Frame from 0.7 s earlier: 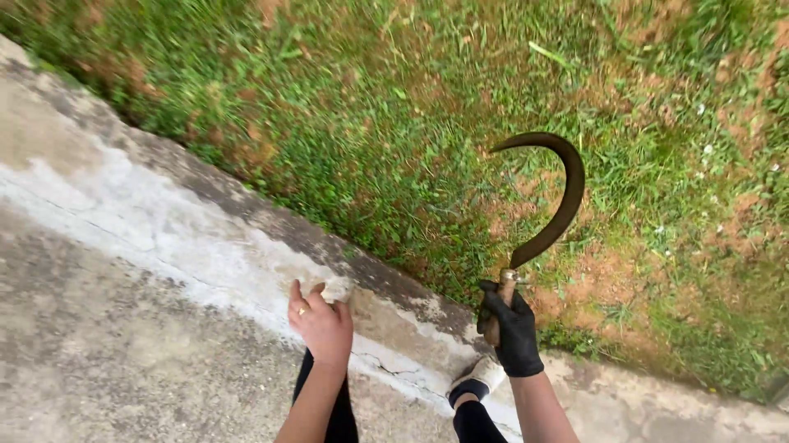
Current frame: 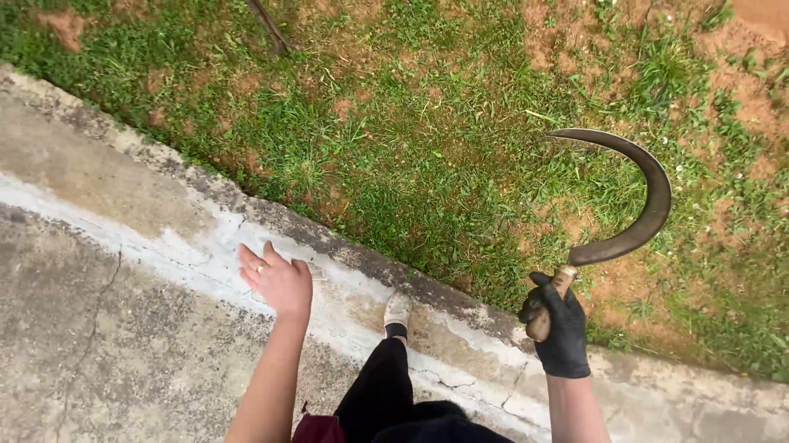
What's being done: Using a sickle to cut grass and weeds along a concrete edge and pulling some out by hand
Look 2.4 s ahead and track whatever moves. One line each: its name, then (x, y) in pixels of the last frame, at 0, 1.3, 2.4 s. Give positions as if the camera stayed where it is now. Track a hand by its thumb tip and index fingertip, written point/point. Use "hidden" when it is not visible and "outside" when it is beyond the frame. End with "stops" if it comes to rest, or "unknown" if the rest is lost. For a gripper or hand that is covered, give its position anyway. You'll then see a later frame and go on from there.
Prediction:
curved sickle with wooden handle: (631, 237) outside (469, 307)
left hand: (294, 263)/(268, 245) (221, 282)/(172, 254) (217, 131)/(197, 88)
right hand: (545, 287)/(534, 275) (548, 432)/(539, 407) (410, 299)/(404, 284)

